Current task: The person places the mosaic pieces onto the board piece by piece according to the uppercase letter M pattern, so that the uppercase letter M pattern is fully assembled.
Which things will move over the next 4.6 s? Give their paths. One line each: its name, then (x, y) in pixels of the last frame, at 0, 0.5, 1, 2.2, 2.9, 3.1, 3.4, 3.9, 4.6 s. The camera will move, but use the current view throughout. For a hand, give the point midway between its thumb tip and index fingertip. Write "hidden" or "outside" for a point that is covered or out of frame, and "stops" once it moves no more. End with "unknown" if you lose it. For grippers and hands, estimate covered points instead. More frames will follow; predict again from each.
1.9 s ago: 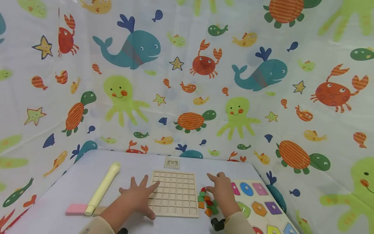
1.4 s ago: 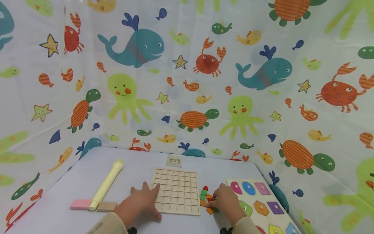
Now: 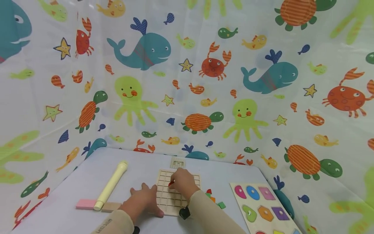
green square mosaic piece: (208, 196) (208, 196) (208, 196) (208, 196) (207, 195) (207, 195) (208, 195) (209, 194) (179, 183)
right hand: (167, 189) (162, 187) (162, 187) (206, 199) (203, 198) (203, 198) (204, 199) (203, 196) (173, 187)

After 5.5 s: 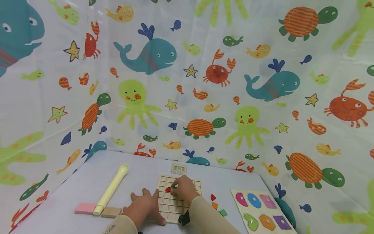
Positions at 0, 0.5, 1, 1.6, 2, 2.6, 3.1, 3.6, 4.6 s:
right hand: (167, 192) (166, 192) (166, 193) (172, 196) (172, 195) (180, 204) (210, 199) (213, 208) (211, 210)

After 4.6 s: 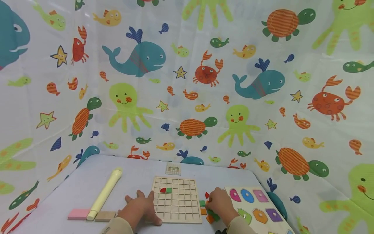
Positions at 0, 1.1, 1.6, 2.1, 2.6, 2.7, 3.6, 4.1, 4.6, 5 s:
orange square mosaic piece: (207, 203) (188, 194) (177, 190) stops
right hand: (205, 208) (183, 198) (172, 194) (170, 194) (171, 194) (171, 193) (185, 205) (192, 209) (201, 204) (200, 203)

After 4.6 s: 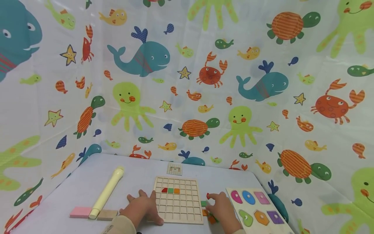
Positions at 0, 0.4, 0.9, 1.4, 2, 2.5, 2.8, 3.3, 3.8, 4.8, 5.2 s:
green square mosaic piece: (204, 203) (204, 203) (203, 203) (204, 200) hidden hidden hidden (184, 190) stops
right hand: (203, 205) (202, 204) (198, 206) (199, 202) (195, 199) (190, 200) (188, 200) (180, 194) stops

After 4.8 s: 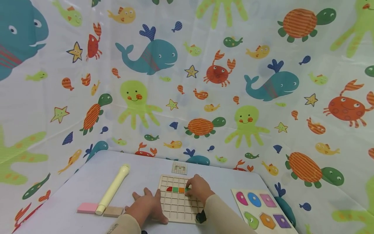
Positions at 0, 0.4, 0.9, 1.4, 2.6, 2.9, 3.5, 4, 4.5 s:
red mosaic piece: (213, 196) (213, 196) (213, 196) (213, 196) (212, 194) hidden hidden hidden (193, 190)
right hand: (182, 193) (182, 193) (197, 187) (208, 195) (209, 199) (205, 196) (192, 192) stops

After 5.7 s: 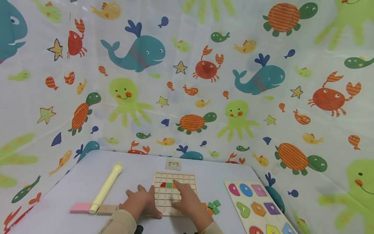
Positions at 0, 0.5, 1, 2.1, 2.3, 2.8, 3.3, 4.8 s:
green square mosaic piece: (210, 205) (211, 206) (211, 206) (211, 207) (211, 207) (204, 201) (179, 192) (161, 189)
right hand: (169, 194) (192, 205) (204, 211) (206, 211) (205, 211) (198, 204) (174, 194) (157, 192)

